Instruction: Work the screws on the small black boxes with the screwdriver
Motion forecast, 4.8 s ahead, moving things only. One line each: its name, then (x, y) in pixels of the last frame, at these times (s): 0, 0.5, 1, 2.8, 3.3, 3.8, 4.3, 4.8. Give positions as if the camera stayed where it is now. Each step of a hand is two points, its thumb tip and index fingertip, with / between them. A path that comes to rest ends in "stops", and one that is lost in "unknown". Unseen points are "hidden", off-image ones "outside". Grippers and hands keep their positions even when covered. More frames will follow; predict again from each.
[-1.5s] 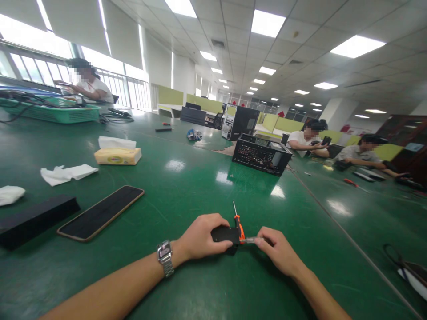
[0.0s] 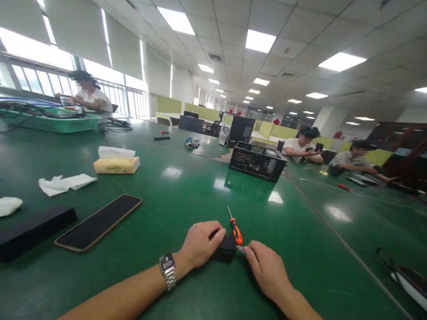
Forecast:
small black box: (219, 246) (219, 246) (221, 244) (95, 190) (94, 193) (92, 198) stops
small black box: (35, 233) (35, 233) (35, 233) (35, 233) (35, 233) (119, 209) (221, 244) (221, 244)
orange-handled screwdriver: (235, 228) (235, 228) (235, 228) (235, 228) (235, 228) (235, 224) (278, 199) (244, 207)
thin silver screwdriver: (242, 249) (245, 251) (238, 250) (251, 235) (261, 225) (267, 244) stops
left hand: (225, 229)/(222, 239) (222, 227)/(218, 241) (225, 229)/(227, 222) (112, 178)/(98, 176) unknown
right hand: (246, 248)/(249, 260) (246, 250)/(251, 261) (243, 253)/(245, 270) (247, 240)/(249, 254) (259, 232)/(258, 239) (238, 236)/(243, 236) (288, 179)/(281, 186) (259, 187)/(252, 205)

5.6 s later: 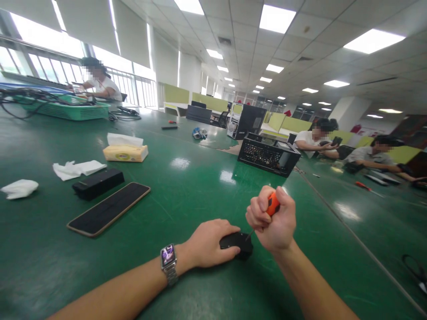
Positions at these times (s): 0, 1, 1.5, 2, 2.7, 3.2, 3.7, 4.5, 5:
orange-handled screwdriver: (267, 212) (257, 220) (274, 210) (261, 221) (249, 220) (247, 217) (245, 217) (257, 212) (250, 228)
left hand: (238, 251)/(239, 238) (231, 254)/(242, 238) (230, 257)/(241, 234) (230, 256)/(241, 237) (230, 260)/(238, 242) (225, 263)/(235, 239) (214, 254)/(232, 232) stops
right hand: (271, 188)/(263, 210) (266, 196)/(256, 220) (286, 185)/(277, 210) (271, 199)/(262, 224) (258, 198)/(249, 224) (258, 197)/(250, 222) (260, 193)/(250, 221) (266, 188)/(257, 216) (259, 212)/(250, 237)

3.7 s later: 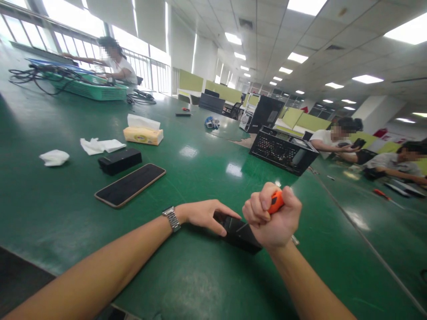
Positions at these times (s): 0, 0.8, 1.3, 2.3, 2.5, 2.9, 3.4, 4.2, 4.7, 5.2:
orange-handled screwdriver: (268, 206) (282, 203) (275, 218) (263, 207) (264, 208) (261, 206) (291, 212) (297, 212) (300, 214) (296, 218)
right hand: (286, 185)/(273, 211) (293, 180)/(280, 207) (286, 203)/(271, 227) (285, 184)/(272, 210) (275, 189)/(262, 213) (273, 185)/(261, 209) (306, 193)/(293, 218) (310, 191)/(300, 217) (315, 195)/(302, 220) (314, 203)/(298, 227)

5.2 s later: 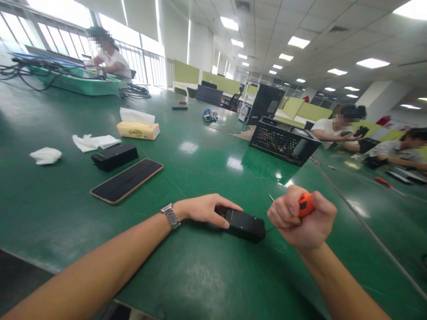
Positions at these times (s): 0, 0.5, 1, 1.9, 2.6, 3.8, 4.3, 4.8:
orange-handled screwdriver: (299, 209) (307, 198) (298, 200) (297, 199) (293, 203) (249, 188) (253, 186) (245, 189)
left hand: (228, 229)/(245, 212) (229, 230)/(245, 213) (229, 230)/(245, 213) (229, 230)/(246, 213) (229, 229)/(246, 213) (227, 233)/(240, 219) stops
right hand: (319, 193)/(302, 218) (328, 176)/(313, 202) (317, 179)/(303, 203) (314, 177)/(301, 202) (308, 183)/(295, 208) (259, 166)/(248, 191) (266, 163)/(254, 188) (252, 170)/(242, 194)

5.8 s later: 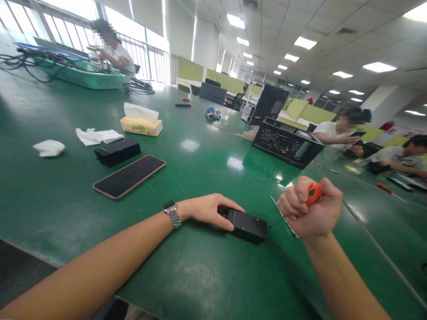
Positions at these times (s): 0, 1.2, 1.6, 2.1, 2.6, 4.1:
orange-handled screwdriver: (306, 200) (309, 208) (321, 215) (259, 210) (289, 204) (290, 202)
right hand: (325, 179)/(309, 204) (333, 190)/(315, 211) (345, 199)/(327, 218) (251, 192)/(258, 216) (295, 185)/(288, 210) (300, 179)/(288, 198)

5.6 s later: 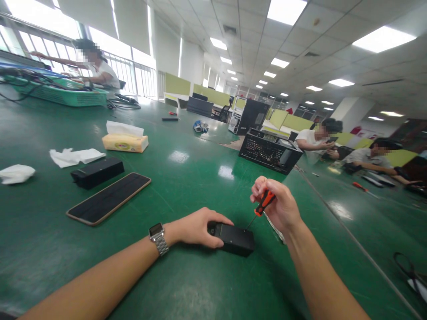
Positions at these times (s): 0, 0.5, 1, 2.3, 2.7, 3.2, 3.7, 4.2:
orange-handled screwdriver: (262, 205) (266, 205) (273, 209) (253, 218) (252, 217) (253, 213) (258, 217) (253, 221)
right hand: (267, 183)/(263, 194) (270, 180)/(271, 195) (281, 181)/(283, 200) (256, 189)/(261, 202) (259, 190)/(256, 205) (266, 187)/(259, 196) (274, 188)/(261, 206) (262, 192)/(259, 208)

